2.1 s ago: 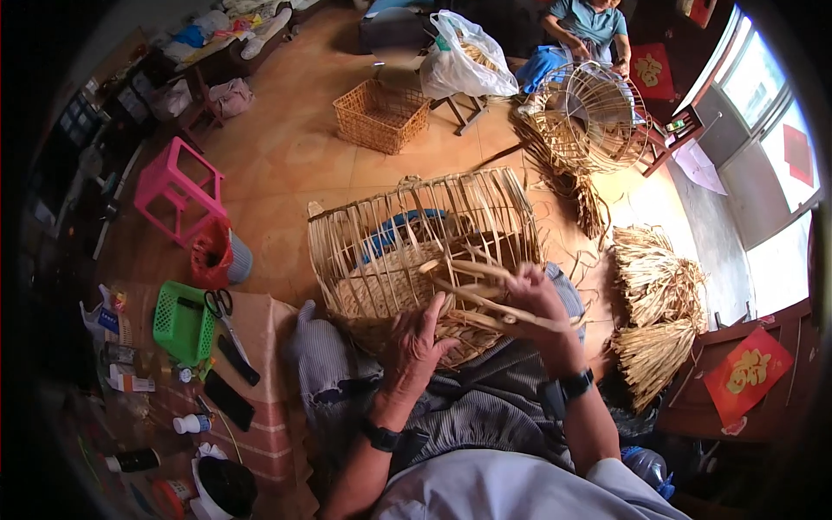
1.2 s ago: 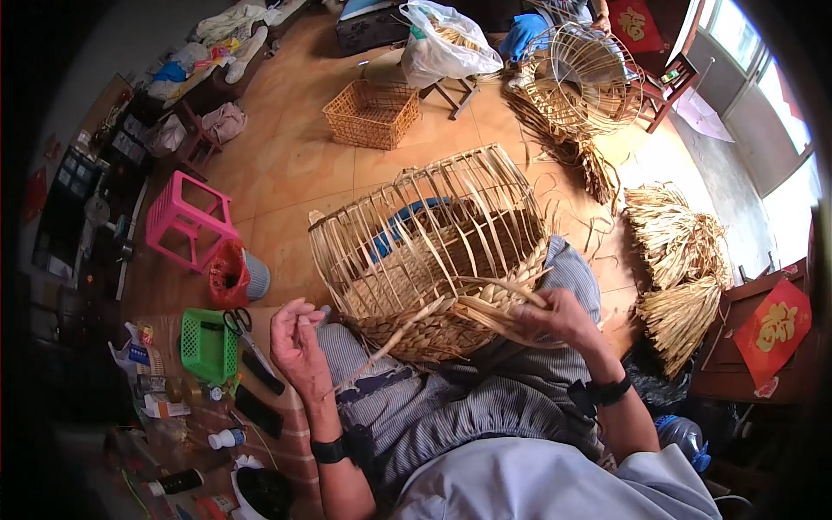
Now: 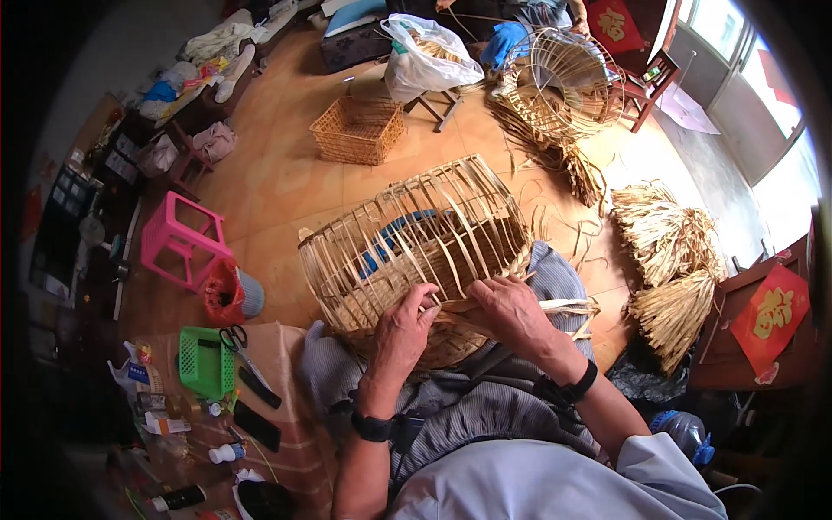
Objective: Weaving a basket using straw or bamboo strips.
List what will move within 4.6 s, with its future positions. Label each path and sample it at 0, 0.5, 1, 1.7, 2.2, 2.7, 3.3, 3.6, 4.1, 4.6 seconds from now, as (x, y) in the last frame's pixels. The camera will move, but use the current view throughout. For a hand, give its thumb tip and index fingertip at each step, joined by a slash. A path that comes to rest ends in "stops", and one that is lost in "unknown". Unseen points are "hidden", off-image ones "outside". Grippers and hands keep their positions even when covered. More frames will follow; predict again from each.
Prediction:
left hand: (435, 309)/(434, 289) (436, 310)/(436, 293) (438, 329)/(439, 303) (442, 316)/(437, 302) (468, 328)/(429, 283) (462, 320)/(430, 297) (442, 309)/(432, 303) (443, 301)/(439, 296) (434, 312)/(430, 297) (417, 305)/(424, 295)
right hand: (470, 319)/(478, 298) (486, 315)/(481, 303) (497, 356)/(509, 348) (463, 328)/(461, 310) (415, 260)/(414, 260) (427, 281)/(418, 264) (439, 283)/(432, 266) (518, 259)/(519, 256) (535, 277)/(528, 281) (606, 262)/(598, 281)

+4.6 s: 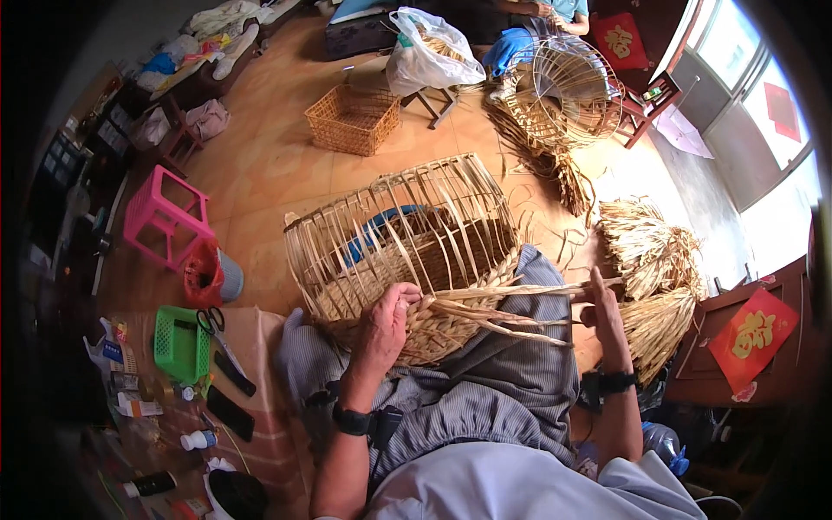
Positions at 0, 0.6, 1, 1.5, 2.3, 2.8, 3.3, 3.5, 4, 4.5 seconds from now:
left hand: (406, 298)/(413, 288) (423, 299)/(422, 288) (434, 293)/(424, 293) (427, 295)/(410, 311) (349, 313)/(362, 298) (404, 328)/(402, 301) (409, 307)/(398, 303) (404, 311)/(397, 308) (429, 333)/(398, 285) (430, 331)/(408, 307)
right hand: (596, 272)/(585, 289) (447, 296)/(456, 289) (460, 305)/(467, 302) (466, 244)/(468, 263) (447, 327)/(455, 314) (439, 368)/(445, 370) (455, 319)/(448, 311) (398, 294)/(401, 294) (395, 261)/(395, 267) (401, 294)/(399, 276)

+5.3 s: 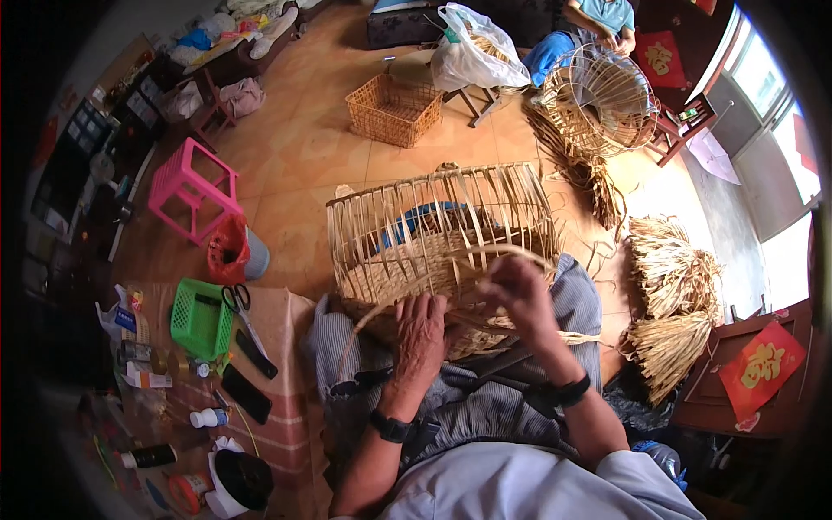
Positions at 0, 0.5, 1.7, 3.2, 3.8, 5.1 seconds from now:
left hand: (460, 328)/(446, 301) (451, 328)/(445, 301) (436, 315)/(454, 293) (464, 310)/(460, 296) (479, 322)/(460, 271) (433, 325)/(437, 296)
right hand: (482, 286)/(489, 273) (478, 326)/(482, 302) (642, 280)/(632, 276) (506, 345)/(514, 322) (463, 256)/(464, 255) (545, 286)/(529, 293)

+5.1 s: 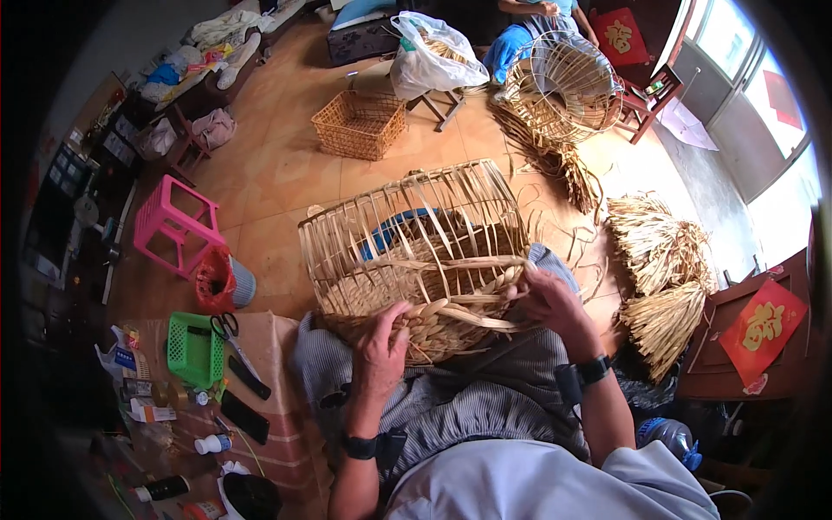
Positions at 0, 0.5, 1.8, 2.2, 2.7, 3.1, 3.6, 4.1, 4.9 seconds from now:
half-woven straw basket: (415, 260) (415, 261) (421, 250) (429, 245) (427, 246) (427, 243) (428, 245) (419, 253) (413, 260)
long dried straw strip: hidden hidden (583, 256) (583, 256) (596, 291) (605, 298) (631, 303) (529, 282) hidden
left hand: (409, 331)/(408, 303) (425, 311)/(437, 285) (408, 301)/(412, 290) (375, 300)/(370, 290) (367, 306)/(362, 300) (374, 308)/(368, 302) (403, 310)/(402, 303) (434, 307)/(429, 292) (435, 294)/(433, 291)
right hand: (514, 280)/(500, 289) (582, 271)/(570, 282) (564, 303)/(563, 315) (562, 357)/(562, 361) (532, 384)/(534, 384) (541, 382)/(540, 381) (630, 316)/(629, 317) (505, 297)/(507, 290) (448, 292)/(458, 290)

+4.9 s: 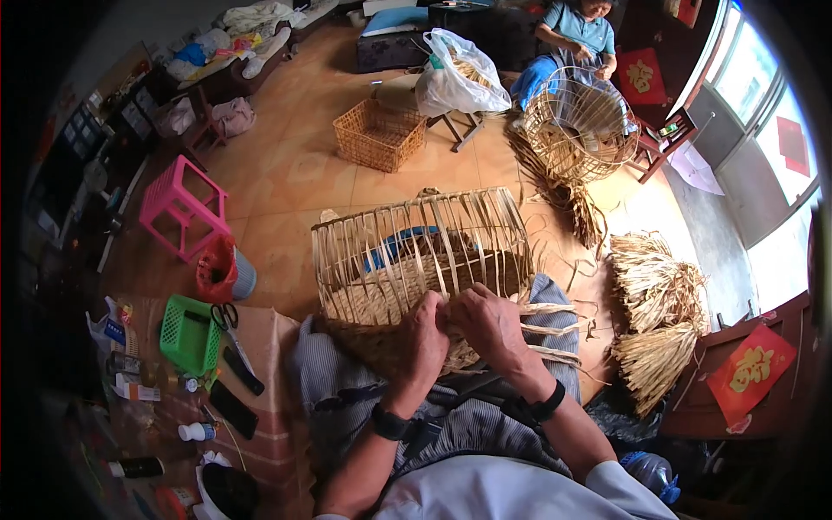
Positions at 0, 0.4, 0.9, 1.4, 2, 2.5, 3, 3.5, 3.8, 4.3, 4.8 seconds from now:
left hand: (439, 312)/(438, 309) (438, 321)/(437, 312) (438, 326)/(443, 319) (447, 316)/(452, 305) (446, 317)/(451, 310) (449, 327)/(446, 317) (437, 319)/(438, 312) (472, 338)/(455, 296) (454, 332)/(448, 320) (465, 340)/(459, 318) (461, 321)/(447, 316)
right hand: (453, 311)/(462, 310) (462, 326)/(467, 322) (501, 325)/(503, 311) (477, 344)/(486, 332) (454, 363)/(456, 350) (557, 293)/(528, 303) (458, 294)/(455, 301) (460, 275)/(459, 277) (459, 290)/(458, 288) (456, 306)/(459, 280) (472, 317)/(481, 308)

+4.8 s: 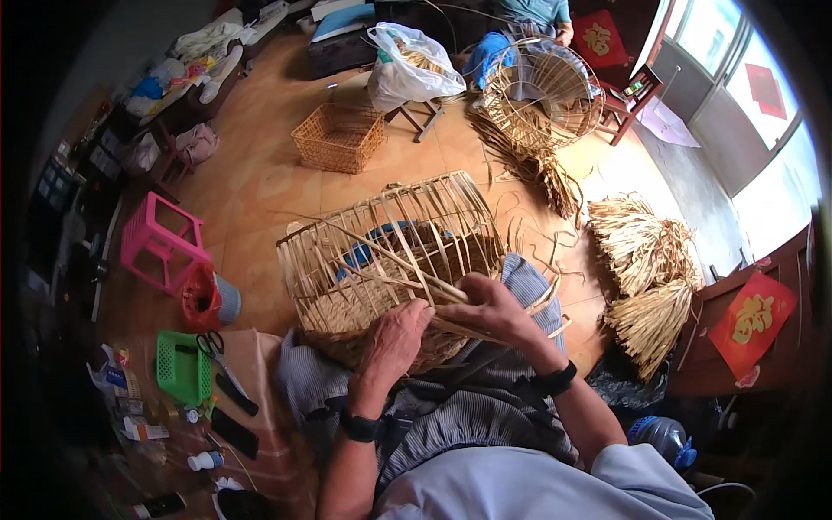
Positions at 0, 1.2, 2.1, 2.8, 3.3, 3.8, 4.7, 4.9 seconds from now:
left hand: (435, 314)/(421, 311) (428, 308)/(423, 309) (438, 319)/(436, 300) (432, 305)/(426, 297) (449, 324)/(426, 283) (457, 322)/(442, 306) (446, 298)/(435, 306) (447, 298)/(434, 312)
right hand: (446, 309)/(456, 298) (577, 260)/(560, 274) (592, 318)/(571, 342) (434, 263)/(429, 261) (421, 261)/(429, 264) (420, 287)/(426, 269) (454, 308)/(466, 304) (484, 274)/(488, 277)

